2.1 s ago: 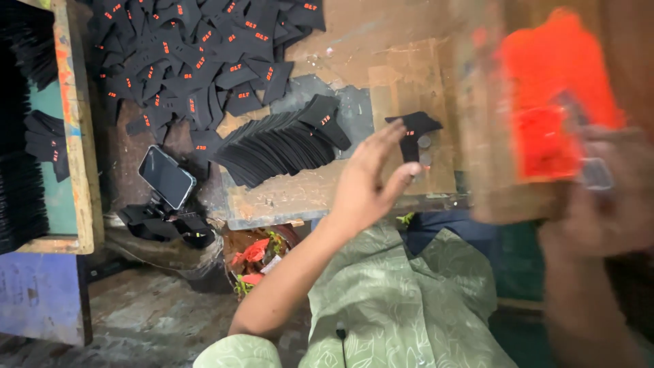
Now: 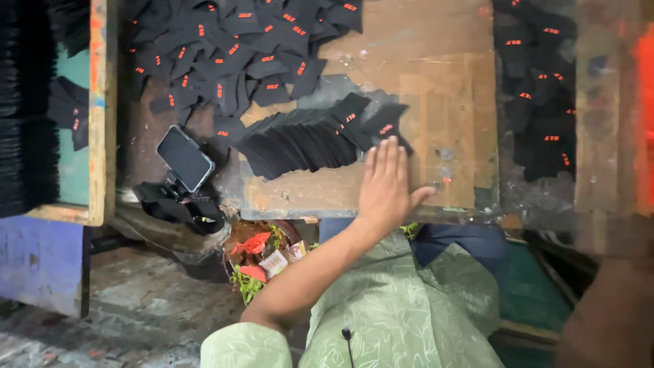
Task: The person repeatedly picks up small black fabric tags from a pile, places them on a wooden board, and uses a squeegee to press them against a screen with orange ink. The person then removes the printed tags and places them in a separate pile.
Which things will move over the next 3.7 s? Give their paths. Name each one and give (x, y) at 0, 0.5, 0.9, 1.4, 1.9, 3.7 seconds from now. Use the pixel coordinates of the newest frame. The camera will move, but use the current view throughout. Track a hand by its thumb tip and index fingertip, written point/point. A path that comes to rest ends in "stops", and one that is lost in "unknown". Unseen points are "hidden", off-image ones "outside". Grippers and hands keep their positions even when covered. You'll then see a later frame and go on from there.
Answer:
wooden printing screen with orange ink: hidden hidden hidden (545, 109) (527, 109) (636, 119)
small squeegee: hidden hidden hidden (452, 180) (437, 173) hidden
black fabric tag: (386, 126) (441, 127) (446, 135) hidden hidden hidden
black fabric tag: (348, 116) (348, 116) (348, 116) (348, 116) (348, 116) (444, 134)
left hand: (428, 188)/(393, 145) (462, 197)/(451, 149) (454, 220)/(446, 168) (413, 168)/(397, 147) (410, 179)/(388, 148) (458, 223)/(452, 169)

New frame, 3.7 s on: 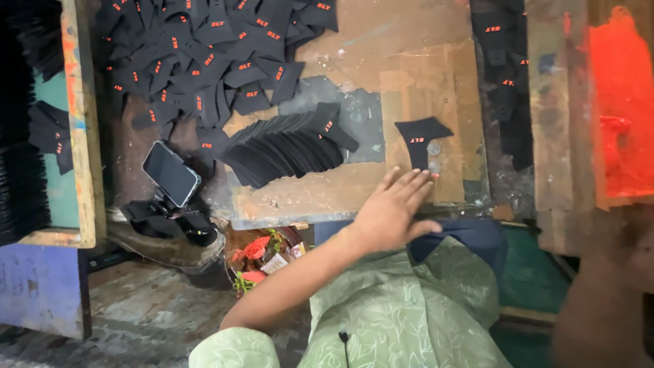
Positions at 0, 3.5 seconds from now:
black fabric tag: (329, 125) (413, 132)
left hand: (438, 226)/(429, 172) (424, 196)/(411, 156)

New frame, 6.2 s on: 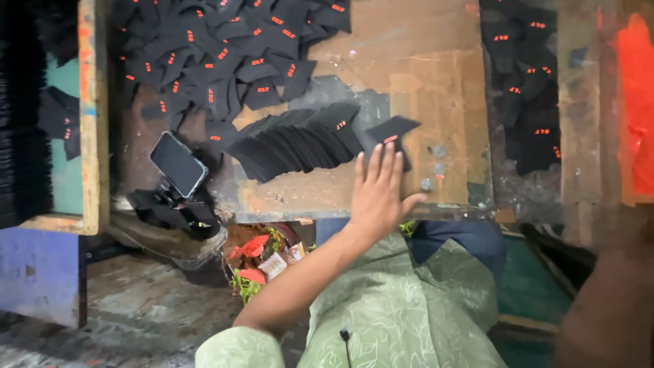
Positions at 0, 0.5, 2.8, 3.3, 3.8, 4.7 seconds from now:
wooden printing screen with orange ink: hidden hidden hidden hidden (605, 113) (524, 98)
small squeegee: hidden hidden hidden hidden outside (432, 176)
black fabric tag: (390, 135) (431, 129) hidden hidden hidden hidden
black fabric tag: (342, 123) (342, 123) (363, 116) (418, 118) (426, 119) hidden
left hand: (423, 194)/(394, 150) (448, 208)/(437, 155) (418, 188)/(384, 146) (437, 189)/(420, 141) (448, 193)/(433, 144) (397, 164)/(378, 144)

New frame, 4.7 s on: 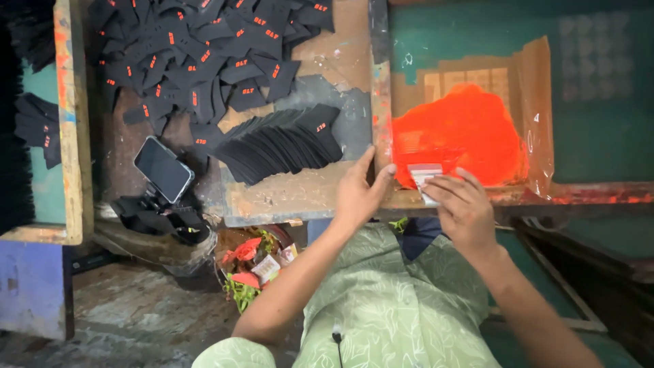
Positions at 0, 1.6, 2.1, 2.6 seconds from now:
wooden printing screen with orange ink: (516, 102) hidden hidden (603, 107)
black fabric tag: (322, 126) (322, 126) (374, 123) (422, 130)
left hand: (391, 169)/(371, 149) (296, 103)/(251, 75) (411, 189)/(378, 146) (438, 208)/(429, 159)

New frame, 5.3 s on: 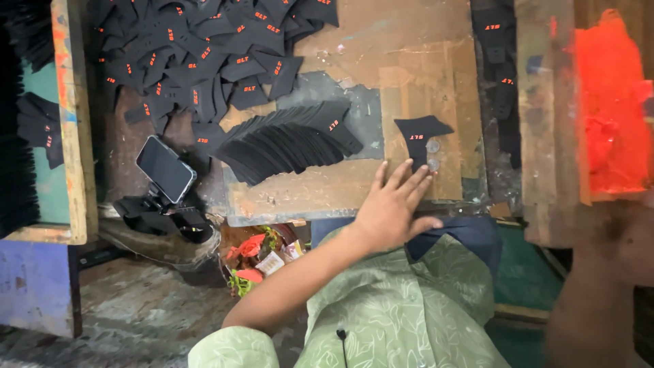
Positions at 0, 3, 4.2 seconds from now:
wooden printing screen with orange ink: (591, 112) (587, 117) (520, 103)
small squeegee: hidden (644, 139) (491, 155)
black fabric tag: (334, 123) (414, 128) hidden
left hand: (438, 226)/(428, 169) (430, 203)/(419, 157) (385, 168)/(373, 148)
right hand: (645, 190)/(648, 186) (631, 206)/(634, 195) (485, 164)/(489, 143)

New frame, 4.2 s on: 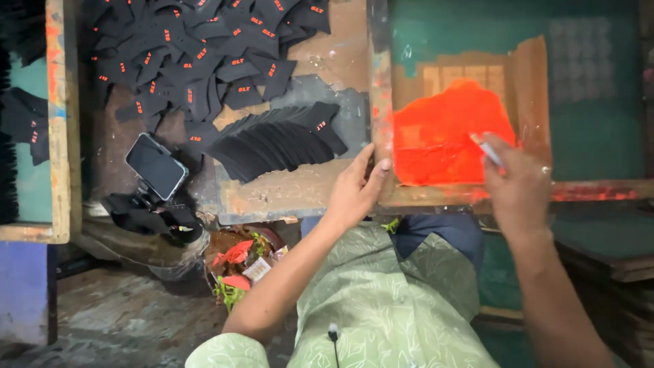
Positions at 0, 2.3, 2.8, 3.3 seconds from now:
wooden printing screen with orange ink: (516, 100) hidden hidden (573, 102)
small squeegee: (488, 151) hidden hidden (625, 140)
black fabric tag: (322, 124) (327, 124) (387, 123) (414, 130)
left hand: (386, 165)/(372, 146) (400, 181)/(365, 144) (423, 192)/(394, 146) (434, 215)/(425, 159)

